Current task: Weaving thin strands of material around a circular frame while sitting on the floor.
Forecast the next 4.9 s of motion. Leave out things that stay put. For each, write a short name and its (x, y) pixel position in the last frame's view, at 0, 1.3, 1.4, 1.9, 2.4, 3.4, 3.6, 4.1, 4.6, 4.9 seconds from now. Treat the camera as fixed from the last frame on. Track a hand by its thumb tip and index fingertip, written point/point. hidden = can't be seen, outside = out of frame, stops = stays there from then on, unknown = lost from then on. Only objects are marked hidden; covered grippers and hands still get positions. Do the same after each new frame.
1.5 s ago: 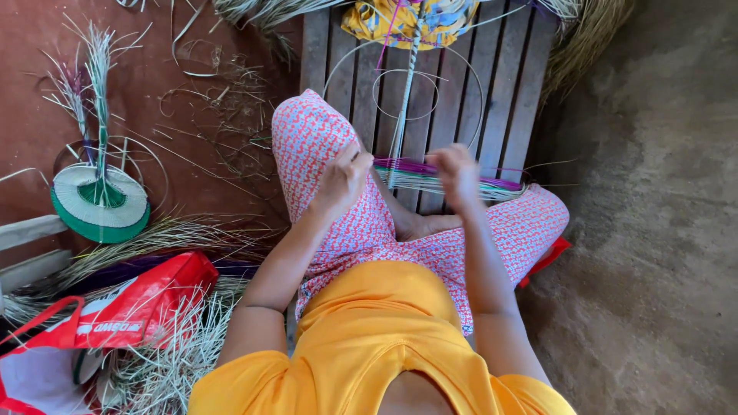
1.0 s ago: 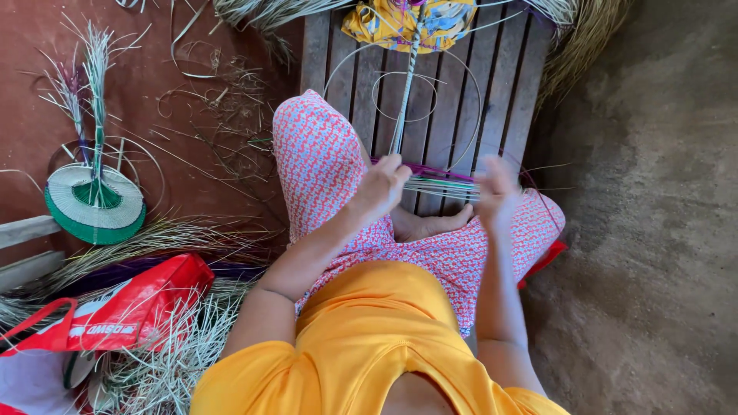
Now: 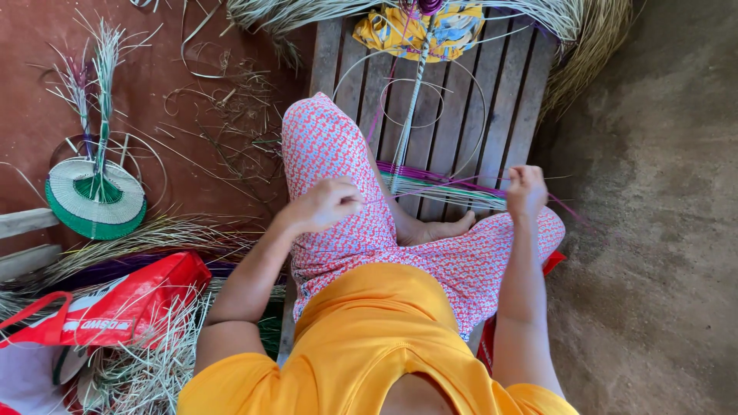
thin magenta fiber strand: (438, 184) (421, 188) (424, 188) (424, 148) (406, 175) (396, 180) (397, 179) (303, 207) (259, 202) (245, 158)
left hand: (361, 203)/(353, 210) (399, 201)/(394, 210) (388, 206)/(380, 214) (358, 177)/(353, 185) (398, 180)/(395, 183) (391, 186)/(388, 186) (386, 199)/(382, 202) (297, 208)/(294, 220) (228, 208)/(229, 206) (236, 168)/(232, 168)
right hand: (511, 168)/(513, 170) (459, 158)/(458, 161) (484, 156)/(485, 160) (522, 156)/(531, 143) (408, 178)/(406, 181) (398, 183)/(396, 182) (422, 165)/(422, 168) (496, 159)/(499, 163) (546, 165)/(547, 169) (582, 170)/(581, 176)

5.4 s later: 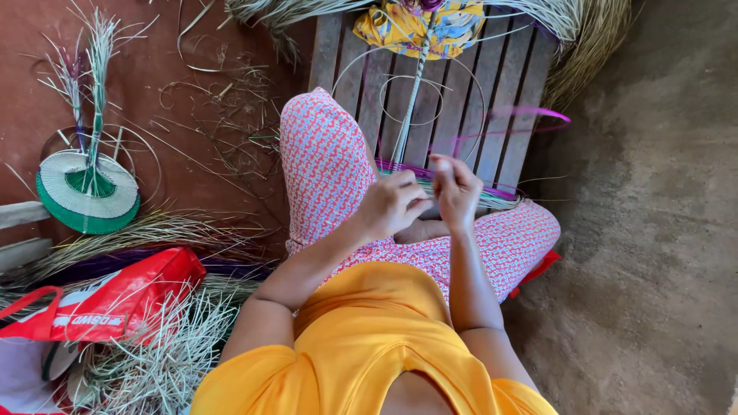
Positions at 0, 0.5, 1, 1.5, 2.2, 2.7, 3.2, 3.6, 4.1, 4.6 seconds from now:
thin magenta fiber strand: (454, 150) (394, 186) (343, 145) (383, 176) (363, 202) (369, 180) (373, 180) (292, 192) (382, 163) (379, 177)
left hand: (426, 199)/(421, 202) (380, 187)/(381, 192) (344, 160)/(343, 163) (375, 184)/(377, 186) (357, 210)/(350, 220) (363, 183)/(357, 192) (365, 186)/(360, 194) (279, 196)/(280, 201) (379, 180)/(395, 163) (390, 190)/(388, 195)
right hand: (440, 160)/(431, 157) (439, 202)/(436, 195) (516, 158)/(528, 150) (390, 184)/(385, 182) (430, 156)/(431, 158) (382, 184)/(374, 164) (380, 180)/(377, 182) (430, 155)/(428, 157) (392, 171)/(392, 171) (416, 166)/(413, 165)

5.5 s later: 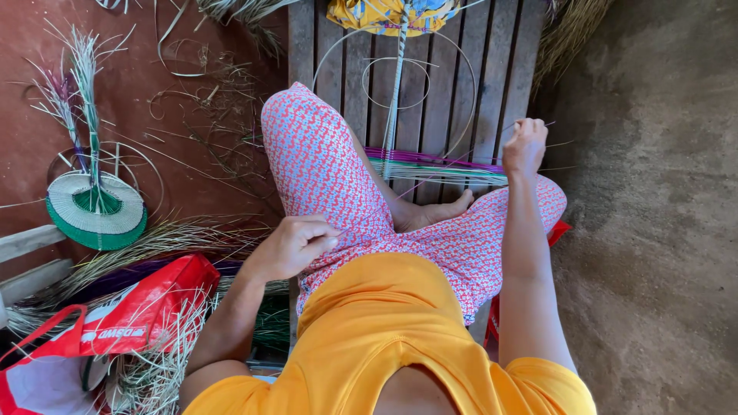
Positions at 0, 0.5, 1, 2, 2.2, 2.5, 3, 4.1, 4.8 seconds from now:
thin magenta fiber strand: (352, 226) (332, 208) (369, 208) (417, 201) (402, 186) (396, 141) (427, 162) (409, 113) (449, 156)
left hand: (337, 238)/(338, 247) (327, 208)/(329, 221) (365, 209)/(368, 212) (407, 200)/(408, 199) (399, 185)/(412, 172) (304, 139)/(303, 144) (404, 165)/(409, 158) (345, 143)/(356, 141) (387, 130)/(388, 130)
right hand: (516, 122)/(519, 124) (515, 126)/(514, 125) (419, 165)/(404, 164) (430, 154)/(417, 153) (399, 180)/(403, 192) (490, 156)/(486, 157) (460, 167)/(453, 168) (571, 79)/(578, 66) (409, 140)/(407, 138)

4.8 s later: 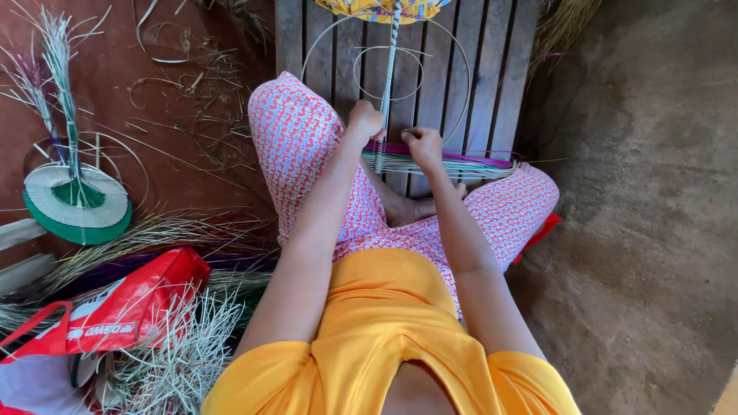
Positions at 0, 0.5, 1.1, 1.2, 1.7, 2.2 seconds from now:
thin magenta fiber strand: (444, 148) (464, 156) (466, 150) (465, 149) (469, 145) (368, 116)
left hand: (381, 121)/(382, 121) (383, 132)/(384, 135) (381, 126)/(375, 123) (385, 124)/(378, 123) (385, 123)/(382, 128) (271, 59)/(269, 61)
right hand: (403, 131)/(401, 129) (399, 132)/(395, 130) (391, 130)/(389, 129) (390, 130)/(388, 129) (393, 131)/(391, 132) (386, 126)/(391, 135)

